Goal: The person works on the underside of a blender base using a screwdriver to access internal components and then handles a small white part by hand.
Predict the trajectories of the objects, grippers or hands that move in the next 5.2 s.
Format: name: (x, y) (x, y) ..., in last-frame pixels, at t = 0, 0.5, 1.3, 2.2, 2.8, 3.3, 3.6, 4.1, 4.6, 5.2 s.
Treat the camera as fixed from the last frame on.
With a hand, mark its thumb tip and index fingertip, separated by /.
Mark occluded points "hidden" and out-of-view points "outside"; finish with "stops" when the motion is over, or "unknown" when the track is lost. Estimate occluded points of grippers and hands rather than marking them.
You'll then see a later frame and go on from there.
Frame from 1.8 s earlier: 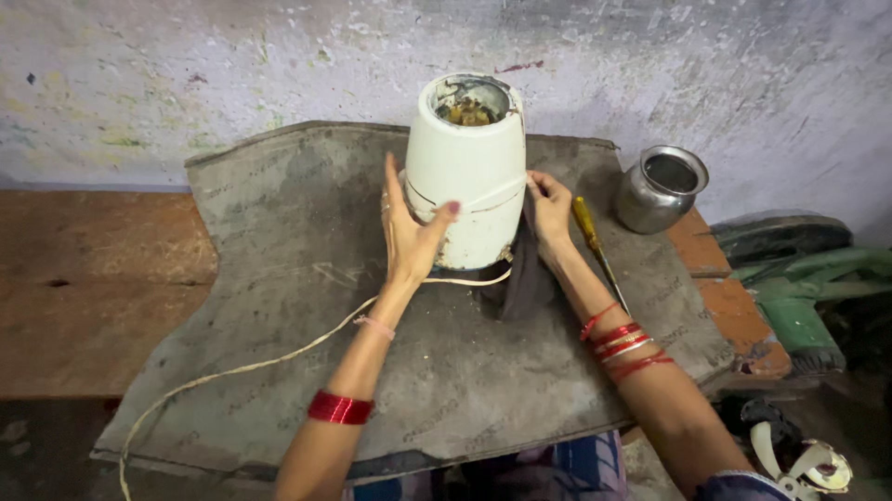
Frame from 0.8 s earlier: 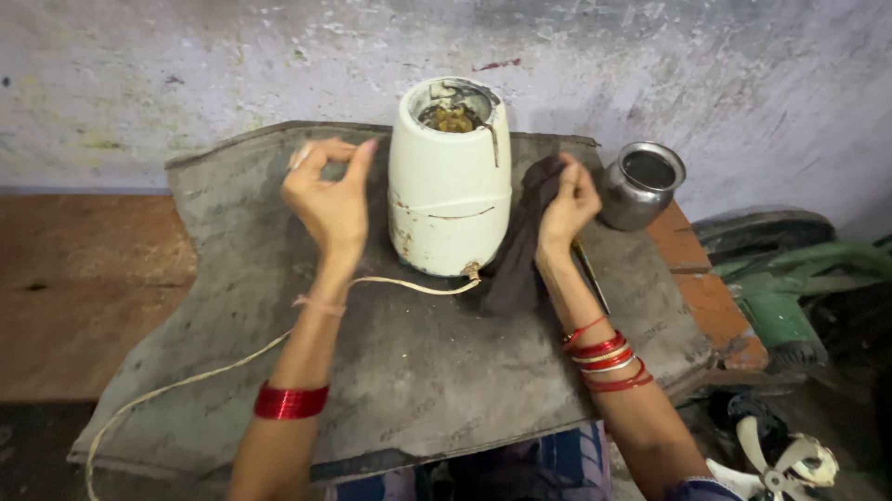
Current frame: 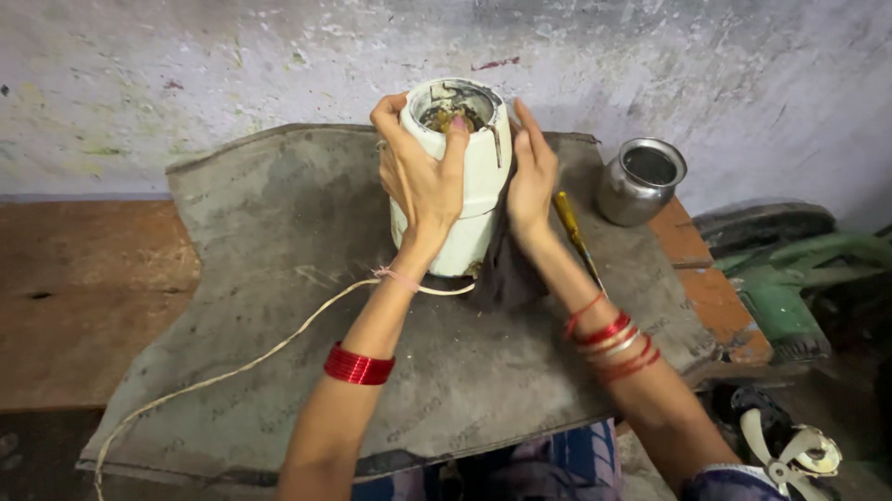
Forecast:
cream blender base with cord: (454, 181) (461, 180) (456, 185) (413, 174) (417, 175) (414, 179) (411, 175) (414, 178) (416, 176) (423, 173)
dark brown cloth: (507, 262) (509, 293) (512, 295) (498, 277) (469, 293) (469, 295) (464, 294) (462, 285) (456, 271) (463, 274)
left hand: (459, 118)/(400, 96) (456, 118)/(400, 100) (391, 176)/(400, 169) (320, 117)/(310, 155) (447, 143)/(372, 83) (451, 145)/(364, 88) (449, 143)/(364, 87) (438, 135)/(390, 105) (436, 133)/(398, 110) (415, 119)/(399, 110)
right hand: (522, 137)/(516, 109) (529, 236)/(523, 210) (516, 187)/(512, 203) (544, 185)/(540, 183) (478, 238)/(472, 212) (476, 210)/(480, 190) (456, 209)/(460, 201) (472, 160)/(468, 158) (473, 132)/(472, 132) (478, 144)/(478, 144)

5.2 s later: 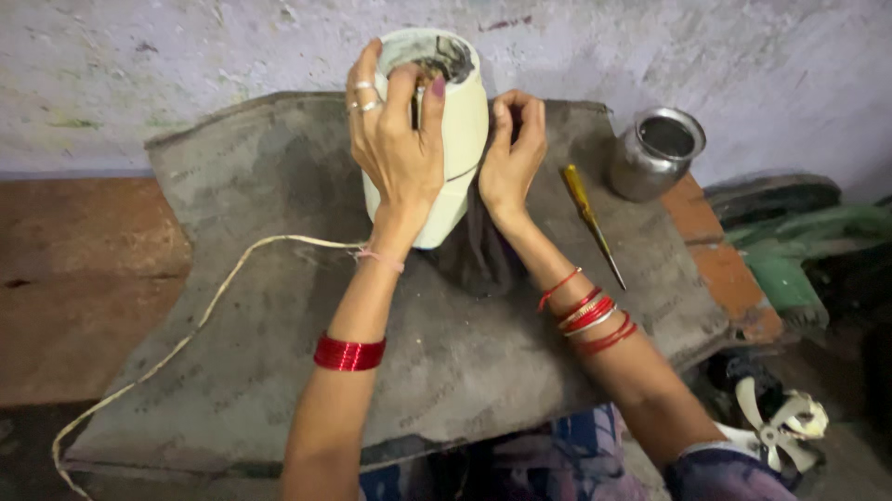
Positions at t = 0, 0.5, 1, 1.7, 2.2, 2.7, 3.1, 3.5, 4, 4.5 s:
dark brown cloth: (482, 250) (486, 261) (483, 269) (484, 270) (490, 270) (489, 259) stops
left hand: (438, 79)/(419, 70) (469, 104)/(402, 56) (469, 106)/(393, 59) (470, 116)/(395, 64) (469, 116)/(396, 62) (469, 113)/(401, 64) (467, 113)/(396, 60) (469, 113)/(401, 66) stops
right hand: (500, 110)/(500, 110) (515, 184)/(517, 182) (488, 212)/(492, 205) (493, 204)/(497, 194) (490, 217)/(493, 207) (505, 189)/(509, 183) (508, 193)/(511, 188) (506, 189)/(507, 181) stops

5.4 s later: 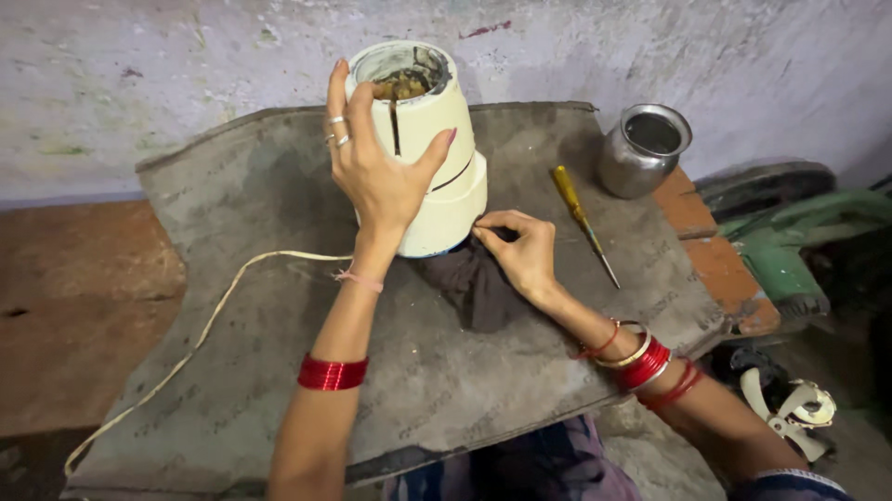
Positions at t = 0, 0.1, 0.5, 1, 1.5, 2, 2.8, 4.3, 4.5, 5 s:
cream blender base with cord: (420, 150) (421, 152) (420, 154) (423, 152) (422, 151) (418, 155) (416, 155) (425, 154) (418, 151) (391, 173)
dark brown cloth: (478, 281) (476, 279) (476, 280) (486, 271) (484, 270) (469, 280) (475, 281) (485, 267) (484, 267) (453, 309)
left hand: (448, 129)/(375, 86) (449, 130)/(376, 87) (448, 132)/(376, 89) (450, 130)/(371, 84) (450, 133)/(377, 85) (448, 136)/(373, 92) (449, 134)/(374, 91) (353, 150)/(345, 132) (337, 145)/(353, 134) (298, 104)/(340, 101)
right hand: (481, 232)/(484, 223) (483, 224)/(486, 216) (481, 219)/(484, 211) (498, 190)/(512, 193) (498, 175)/(512, 188) (488, 204)/(495, 218) (488, 220)/(494, 227) (506, 175)/(492, 167) (502, 177)/(489, 166) (477, 263)/(471, 247)

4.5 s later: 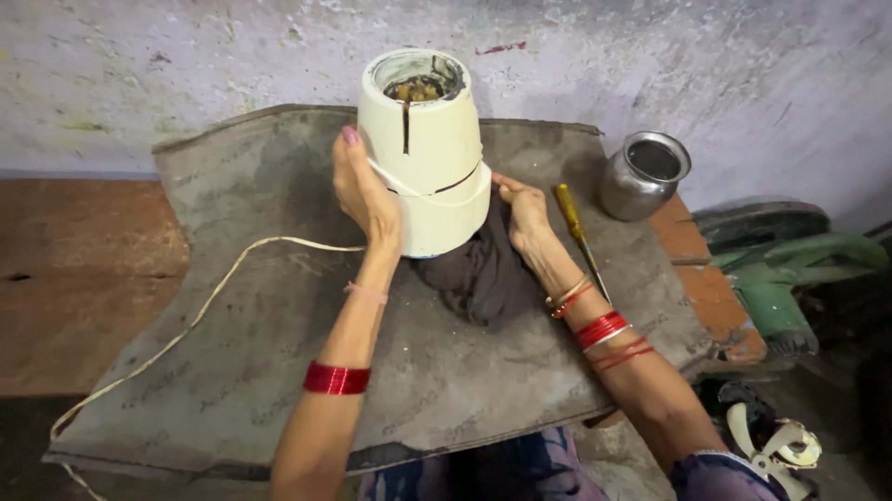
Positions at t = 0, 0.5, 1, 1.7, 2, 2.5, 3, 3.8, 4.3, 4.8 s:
cream blender base with cord: (424, 154) (397, 174) (395, 169) (383, 172) (391, 173) (402, 170) (401, 171) (380, 168) stops
dark brown cloth: (479, 271) (440, 306) (453, 279) (395, 327) (392, 335) (428, 315) (406, 290) stops
yellow-handled screwdriver: (580, 238) (580, 238) (580, 238) (580, 238) (580, 238) (580, 238) (583, 234) (532, 178) (562, 228) (485, 307)
left hand: (348, 142)/(363, 133) (314, 101)/(353, 101) (359, 79)/(331, 68) (376, 94)/(365, 94) (383, 98)/(366, 100) (424, 134)/(360, 99) (423, 137)/(359, 99) (406, 208)/(304, 149) stops
right hand: (503, 187)/(491, 175) (473, 266)/(468, 250) (478, 171)/(497, 153) (412, 186)/(406, 177) (423, 208)/(416, 203) (479, 277)/(459, 267) (568, 251)/(599, 236) (497, 187)/(507, 174) (507, 213)/(524, 212) (463, 264)/(475, 266)

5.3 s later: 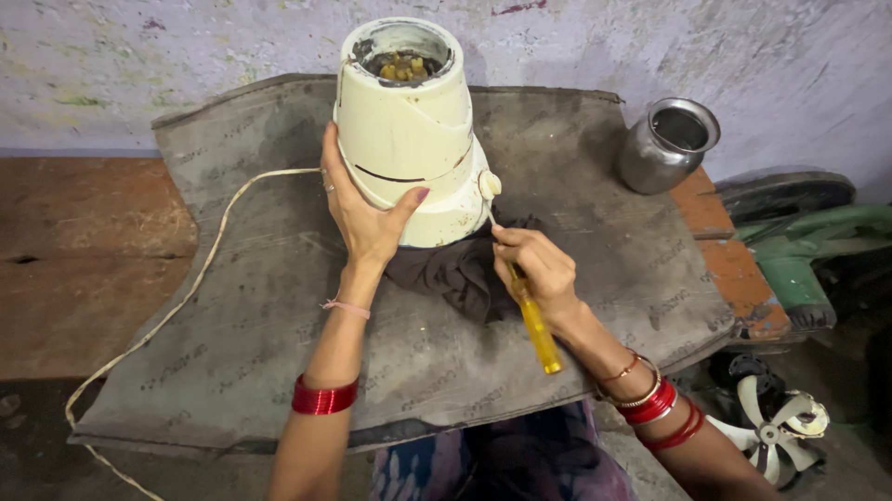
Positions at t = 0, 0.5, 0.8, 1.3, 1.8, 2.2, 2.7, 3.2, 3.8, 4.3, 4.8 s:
cream blender base with cord: (411, 134) (412, 138) (415, 139) (415, 139) (415, 139) (415, 139) (415, 139) (427, 137) stops
yellow-handled screwdriver: (521, 289) (505, 296) (478, 296) (468, 291) (451, 289) (482, 296) (536, 281) (541, 290) (527, 285) (475, 281) (508, 284)
left hand: (427, 187)/(328, 125) (436, 189)/(334, 124) (433, 204)/(340, 155) (485, 299)/(476, 306) (457, 307)/(451, 287) (474, 301)/(476, 306) (426, 166)/(310, 84) (445, 132)/(363, 11) (444, 127)/(375, 34) stops
right hand: (495, 248)/(503, 249) (486, 252)/(495, 254) (473, 253)/(478, 254) (513, 254)/(497, 239) (506, 203)/(558, 174) (496, 284)/(482, 280) (539, 289)/(523, 276) (538, 280)/(522, 248) (532, 272)/(514, 242) (476, 269)/(487, 238) (507, 273)/(502, 238)

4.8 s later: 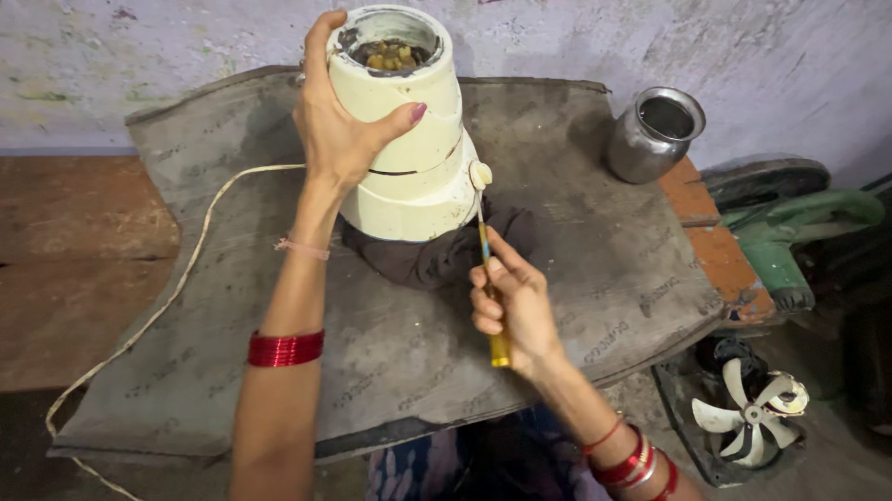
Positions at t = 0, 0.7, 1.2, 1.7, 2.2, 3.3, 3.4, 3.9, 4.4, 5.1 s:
yellow-handled screwdriver: (489, 274) (441, 268) (486, 278) (491, 257) (474, 248) (483, 284) (492, 282) (522, 264) (495, 269) (449, 267)
right hand: (491, 263)/(486, 228) (446, 261)/(463, 228) (493, 262)/(480, 227) (500, 241)/(480, 216) (486, 222)/(477, 209) (493, 276)/(485, 244) (500, 273)/(488, 244) (528, 257)/(501, 231) (497, 257)/(484, 229) (452, 257)/(460, 226)

